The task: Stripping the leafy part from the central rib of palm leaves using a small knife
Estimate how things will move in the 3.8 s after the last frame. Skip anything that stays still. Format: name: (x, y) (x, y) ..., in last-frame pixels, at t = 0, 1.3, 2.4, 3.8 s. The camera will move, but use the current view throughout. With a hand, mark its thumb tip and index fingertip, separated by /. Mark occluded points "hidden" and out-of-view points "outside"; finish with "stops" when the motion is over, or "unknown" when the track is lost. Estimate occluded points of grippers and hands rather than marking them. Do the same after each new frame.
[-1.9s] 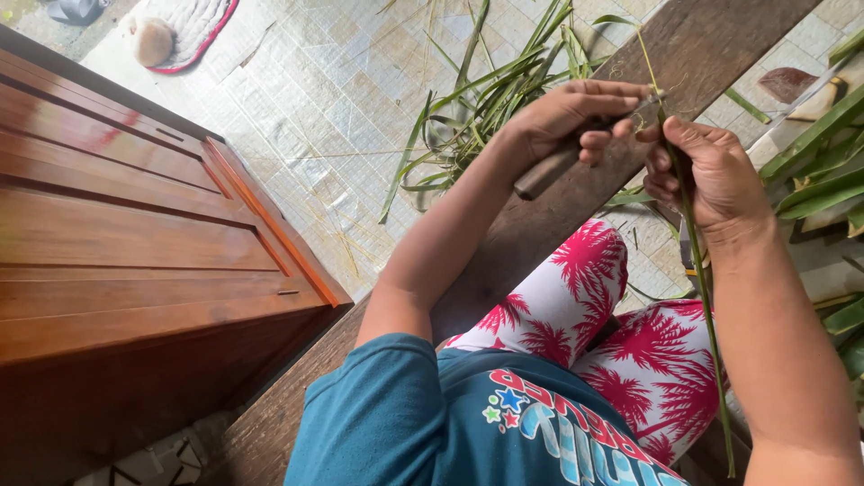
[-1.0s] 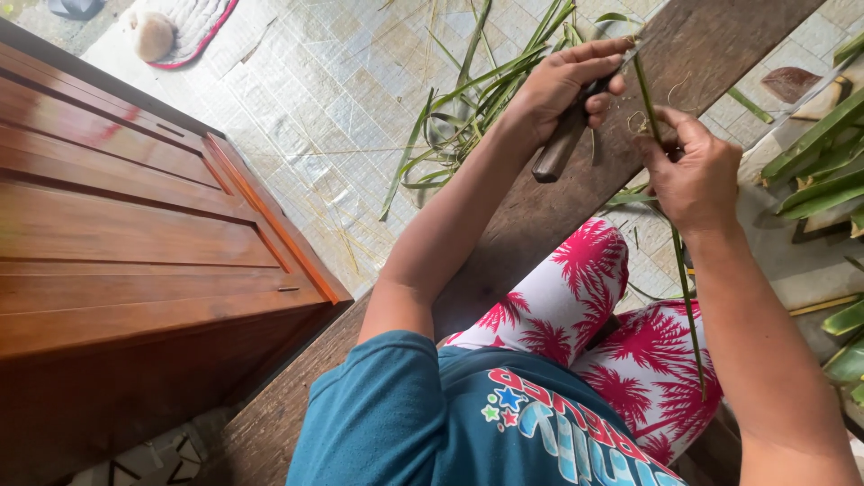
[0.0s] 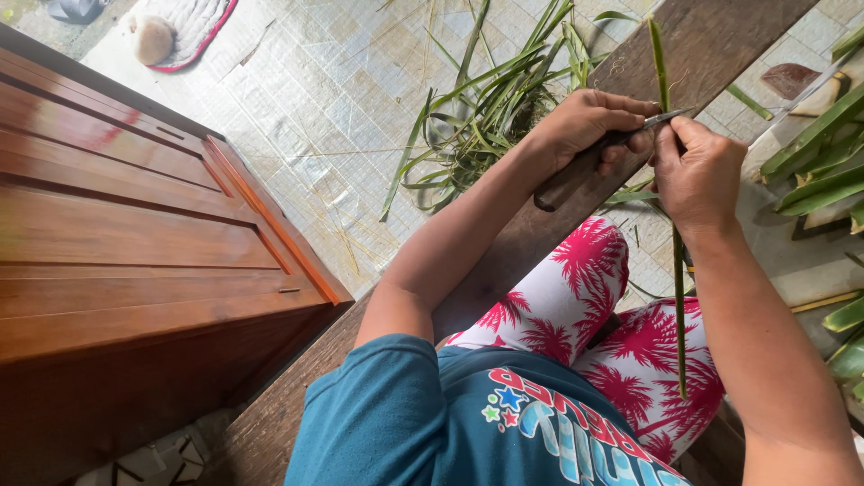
small wooden-handled knife: (603, 150) (540, 73) (587, 125) (574, 119)
long narrow palm leaf: (674, 209) (668, 230) (674, 218) (674, 224)
left hand: (643, 121)/(659, 112) (564, 29)/(573, 10) (626, 96)/(638, 88) (612, 84)/(620, 77)
right hand: (666, 123)/(664, 155) (634, 137)/(632, 136) (643, 124)/(638, 151) (640, 130)/(635, 131)

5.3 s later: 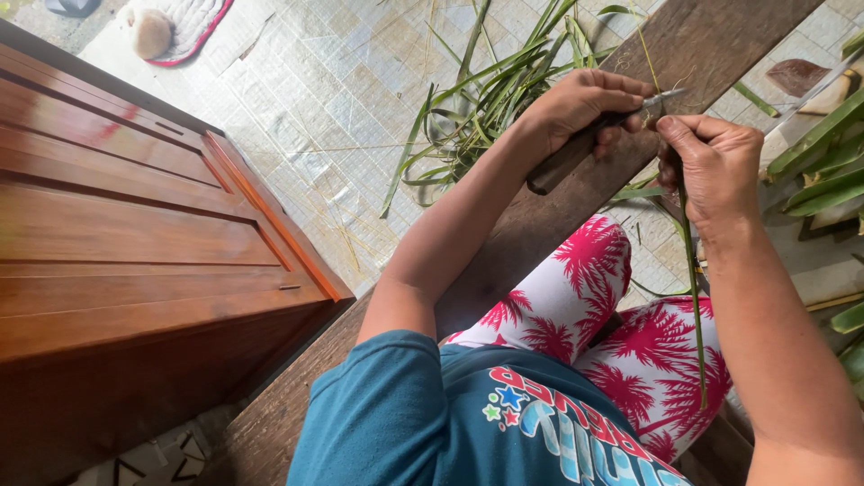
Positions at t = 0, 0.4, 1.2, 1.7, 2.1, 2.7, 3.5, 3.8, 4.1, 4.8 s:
small wooden-handled knife: (598, 132) (589, 115) (596, 132) (598, 132) (584, 113) (546, 81) (574, 112) (555, 81) (600, 134) (558, 95)
left hand: (640, 103)/(654, 95) (631, 85)/(643, 77) (636, 105)/(655, 92) (640, 110)/(647, 103) (624, 87)/(634, 82) (582, 41)/(594, 27) (622, 76)/(632, 66) (595, 38)/(607, 25) (645, 106)/(661, 95) (602, 48)/(615, 38)
right hand: (658, 119)/(655, 125) (654, 120)/(649, 127) (660, 116)/(659, 118) (656, 122)/(659, 120) (652, 126)/(649, 126) (644, 129)/(643, 132) (648, 130)/(642, 137) (645, 134)/(636, 144) (668, 118)/(656, 132) (650, 134)/(639, 144)

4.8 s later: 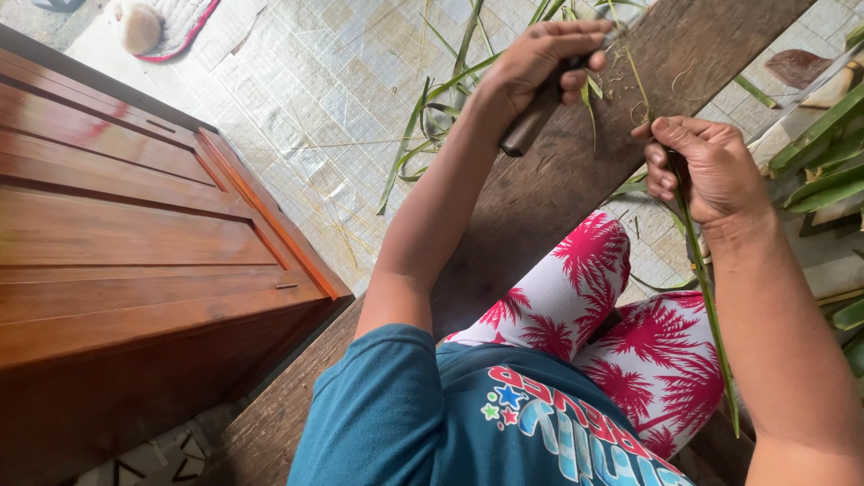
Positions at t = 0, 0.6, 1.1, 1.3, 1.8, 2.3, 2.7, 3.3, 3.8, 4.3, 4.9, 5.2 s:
small wooden-handled knife: (556, 89) (601, 127) (578, 106) (553, 84) (601, 131) (574, 101) (556, 96) (572, 103) (593, 123) (557, 86) (601, 128) (582, 106)
left hand: (600, 40)/(614, 30) (645, 100)/(658, 91) (622, 74)/(633, 65) (599, 39)/(609, 25) (644, 107)/(651, 99) (619, 71)/(626, 64) (604, 52)/(621, 36) (615, 64)/(626, 51) (638, 92)/(644, 88) (598, 40)/(612, 26) (646, 102)/(654, 96) (628, 76)/(637, 70)
right hand: (650, 129)/(638, 138) (670, 110)/(667, 131) (648, 120)/(637, 116) (644, 124)/(632, 122) (658, 112)/(651, 140) (646, 122)/(633, 121) (647, 122)/(636, 121) (653, 120)/(649, 110) (655, 115)/(651, 108) (651, 121)/(638, 123) (667, 117)/(652, 126) (660, 123)/(646, 131)

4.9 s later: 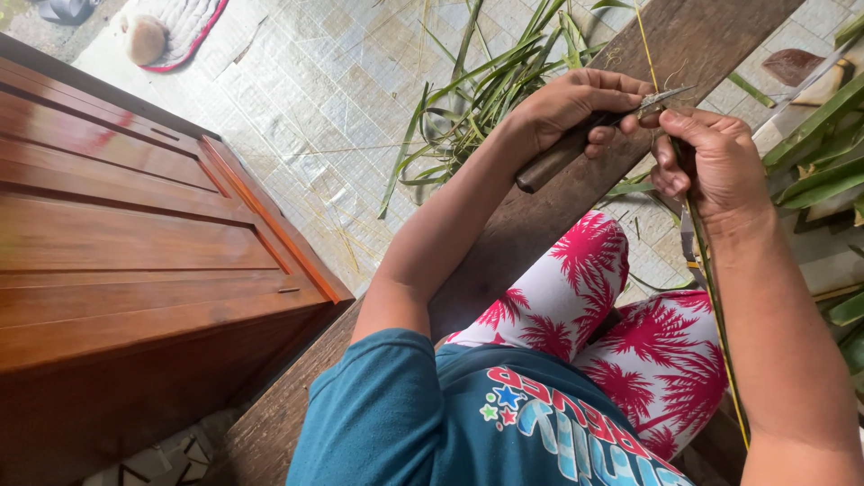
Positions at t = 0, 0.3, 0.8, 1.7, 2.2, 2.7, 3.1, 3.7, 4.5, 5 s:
small wooden-handled knife: (595, 130) (576, 108) (547, 95) (586, 125) (585, 122) (570, 98) (584, 115) (589, 114) (602, 127) (568, 100)
left hand: (639, 104)/(647, 97) (620, 78)/(629, 72) (589, 42)/(605, 31) (632, 92)/(638, 90) (628, 92)/(640, 82) (615, 51)/(622, 47) (631, 78)/(657, 62) (640, 74)/(659, 64) (649, 101)/(661, 93) (614, 55)/(633, 42)
right hand: (660, 118)/(645, 127) (653, 124)/(639, 132) (653, 125)/(639, 128) (649, 120)/(638, 126) (654, 118)/(646, 125) (641, 129)/(628, 134) (685, 108)/(662, 118) (681, 111)/(673, 127) (678, 109)/(662, 125) (666, 119)/(654, 135)

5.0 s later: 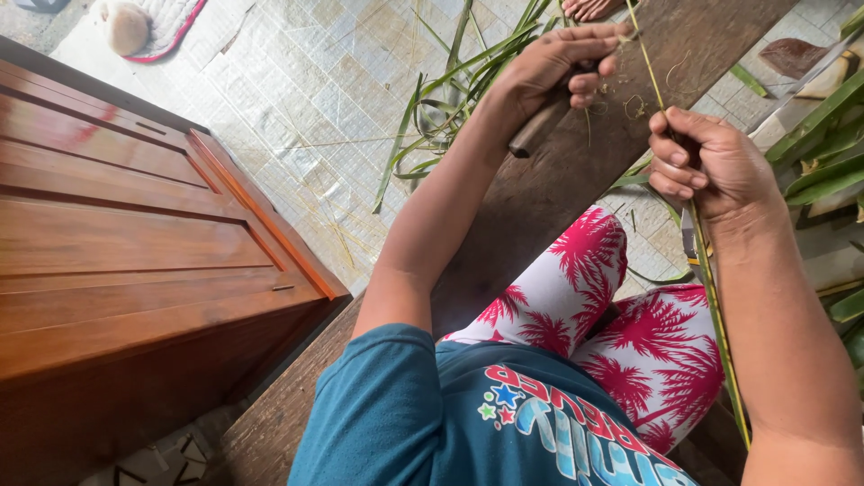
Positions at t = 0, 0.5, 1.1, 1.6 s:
small wooden-handled knife: (567, 92) (571, 113) (574, 108) (605, 142)
long narrow palm leaf: (695, 224) (690, 234) (670, 202) (680, 197)
left hand: (614, 46)/(634, 31) (609, 60)/(620, 59) (608, 59)/(625, 45) (643, 113)/(654, 105)
right hand: (668, 113)/(655, 129) (667, 115)/(654, 127) (636, 126)/(633, 142) (669, 115)/(683, 149)

